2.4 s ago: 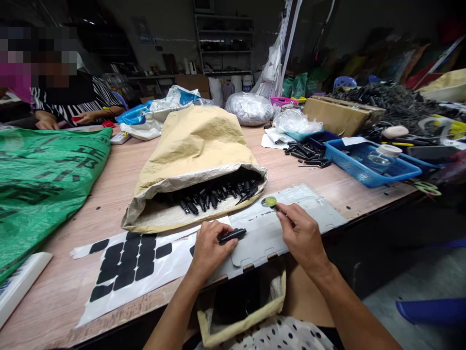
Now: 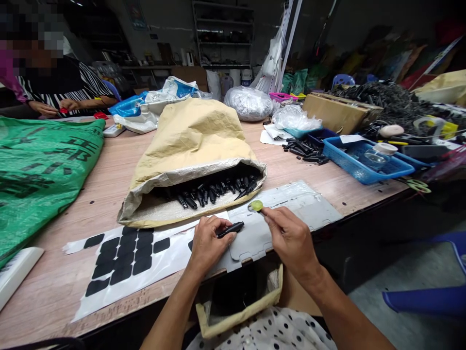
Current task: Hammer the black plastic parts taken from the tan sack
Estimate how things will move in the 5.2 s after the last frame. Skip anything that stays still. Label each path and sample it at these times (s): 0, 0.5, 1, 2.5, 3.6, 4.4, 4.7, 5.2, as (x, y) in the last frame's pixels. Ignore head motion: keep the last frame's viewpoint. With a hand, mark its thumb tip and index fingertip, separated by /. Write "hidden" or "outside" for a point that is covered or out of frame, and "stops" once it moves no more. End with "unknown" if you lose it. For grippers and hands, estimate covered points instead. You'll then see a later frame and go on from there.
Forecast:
small yellow-faced hammer: (266, 215) (287, 205) (287, 205) (287, 205) (246, 225) (279, 208) (278, 208) (287, 212)
black plastic part: (230, 229) (230, 229) (248, 287) hidden hidden hidden hidden hidden
left hand: (232, 233)/(232, 228) (233, 230)/(233, 228) (245, 294)/(250, 293) (231, 233)/(229, 224) (229, 233)/(230, 230) (228, 226)/(230, 230) (226, 223)/(224, 237) (229, 228)/(230, 229)
right hand: (270, 219)/(259, 209) (288, 204)/(283, 198) (287, 205)/(283, 198) (287, 205)/(283, 198) (253, 230)/(238, 220) (283, 210)/(275, 203) (280, 212)/(274, 203) (294, 218)/(292, 216)

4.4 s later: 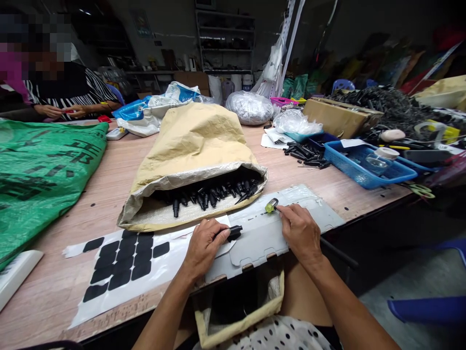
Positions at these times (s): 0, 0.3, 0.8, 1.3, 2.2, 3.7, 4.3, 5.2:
small yellow-faced hammer: (281, 212) (280, 212) (289, 217) (259, 232) (253, 234) (293, 202) stops
black plastic part: (231, 231) (231, 230) (229, 233) (228, 235) (227, 236) (239, 281) hidden hidden
black plastic part: (175, 207) (175, 207) (175, 207) (175, 207) (175, 207) (175, 207) (174, 205) (229, 233)
left hand: (229, 230)/(231, 235) (228, 227)/(225, 242) (231, 233)/(231, 233) (229, 240)/(231, 233) (229, 238)/(230, 233) (245, 292)/(250, 280) (177, 209)/(174, 214) (231, 236)/(230, 232)
right hand: (286, 214)/(277, 207) (282, 216)/(276, 207) (296, 223)/(295, 220) (269, 243)/(258, 227) (267, 248)/(253, 229) (300, 208)/(297, 199) (301, 209)/(297, 200) (297, 209)/(293, 204)

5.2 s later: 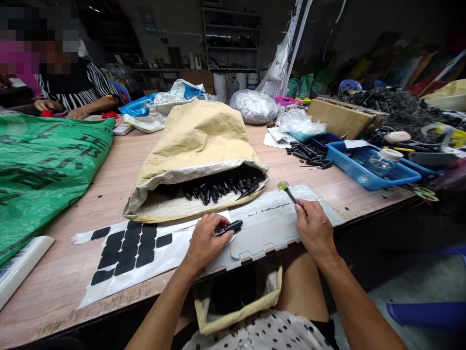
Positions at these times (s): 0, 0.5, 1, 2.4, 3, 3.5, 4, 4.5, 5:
small yellow-faced hammer: (293, 198) (248, 234) (245, 235) (287, 200) (286, 199) (286, 200) (286, 200) (286, 200) (283, 203)
black plastic part: hidden hidden hidden hidden hidden hidden (186, 202) (230, 226) (228, 228)
left hand: (230, 231)/(230, 227) (229, 232)/(229, 227) (229, 232)/(230, 228) (227, 220)/(222, 236) (245, 284)/(247, 275) (177, 197)/(187, 191) (183, 205)/(190, 200) (233, 231)/(236, 222) (230, 232)/(230, 227)
right hand: (296, 207)/(293, 201) (259, 243)/(246, 227) (260, 243)/(245, 226) (295, 208)/(289, 198) (295, 208)/(288, 198) (295, 208)/(289, 198) (295, 207)/(289, 198) (294, 208)/(289, 198) (289, 213)/(283, 201)

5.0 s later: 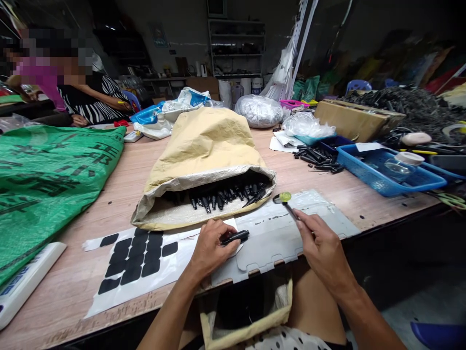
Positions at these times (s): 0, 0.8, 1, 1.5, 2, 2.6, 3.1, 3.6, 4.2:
small yellow-faced hammer: (292, 212) (255, 236) (252, 239) (255, 241) (297, 210) (302, 205) stops
black plastic part: (234, 237) (233, 237) (233, 237) (233, 238) (234, 235) (243, 254) hidden hidden hidden
black plastic part: hidden hidden hidden hidden hidden hidden hidden (191, 201) (233, 237)
left hand: (236, 241)/(236, 236) (236, 240)/(236, 235) (236, 240)/(235, 237) (236, 241)/(236, 236) (238, 237)/(236, 236) (244, 257)/(245, 253) (231, 249)/(230, 237) (194, 203)/(190, 206) (235, 240)/(235, 236)
right hand: (299, 223)/(292, 210) (269, 251)/(255, 230) (267, 255)/(251, 232) (272, 254)/(256, 235) (308, 220)/(299, 209) (310, 214)/(305, 204) stops

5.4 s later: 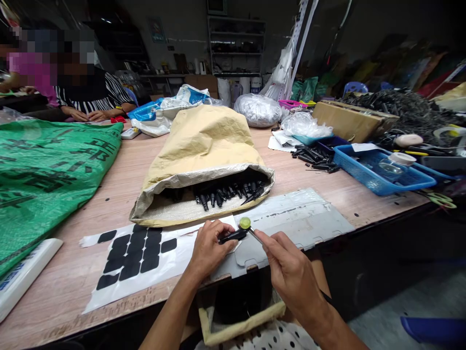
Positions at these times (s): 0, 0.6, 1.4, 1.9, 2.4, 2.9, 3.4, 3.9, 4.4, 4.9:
small yellow-faced hammer: (256, 236) (295, 206) (296, 207) (295, 206) (295, 206) (294, 206) (297, 204) (255, 234) (256, 238) (293, 208)
black plastic part: (232, 236) (236, 232) (260, 283) hidden hidden hidden hidden hidden hidden hidden
black plastic part: hidden hidden hidden hidden (202, 199) (232, 230) (234, 234) stops
left hand: (234, 240)/(235, 235) (234, 229)/(234, 238) (251, 276)/(252, 277) (227, 227)/(227, 227) (203, 204)/(200, 208) (233, 233)/(231, 230) (238, 238)/(237, 233) stops
right hand: (272, 250)/(255, 230) (302, 213)/(297, 206) (302, 212)/(299, 205) (301, 213)/(298, 205) (302, 213)/(299, 204) (301, 212)/(298, 205) (303, 211)/(298, 202) (268, 247)/(253, 229) (273, 248)/(257, 231) (303, 216)/(296, 207)

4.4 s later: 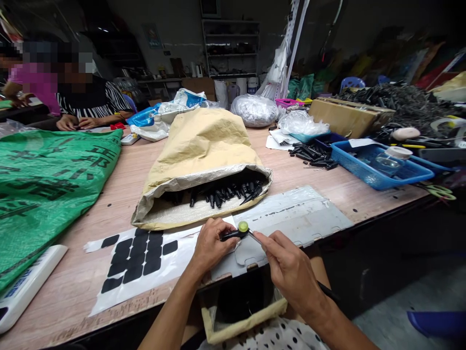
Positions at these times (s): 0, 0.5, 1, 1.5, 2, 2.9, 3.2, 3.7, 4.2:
small yellow-faced hammer: (255, 237) (292, 206) (295, 203) (296, 203) (296, 203) (297, 204) (296, 203) (297, 202) (257, 229)
black plastic part: (233, 234) (234, 234) (234, 233) (242, 241) (262, 294) hidden hidden hidden hidden
black plastic part: (192, 199) (192, 199) (192, 199) (192, 199) (192, 199) (205, 209) (237, 230) stops
left hand: (237, 238)/(236, 234) (239, 237)/(238, 233) (238, 236)/(237, 233) (244, 244)/(244, 243) (259, 299)/(259, 290) (207, 213)/(205, 212) (237, 234)/(239, 230) stops
right hand: (272, 246)/(255, 230) (301, 214)/(294, 205) (304, 210)/(299, 202) (302, 209)/(300, 202) (303, 209)/(300, 201) (304, 210)/(300, 202) (304, 210)/(300, 202) (304, 208)/(300, 201) (268, 238)/(255, 223)

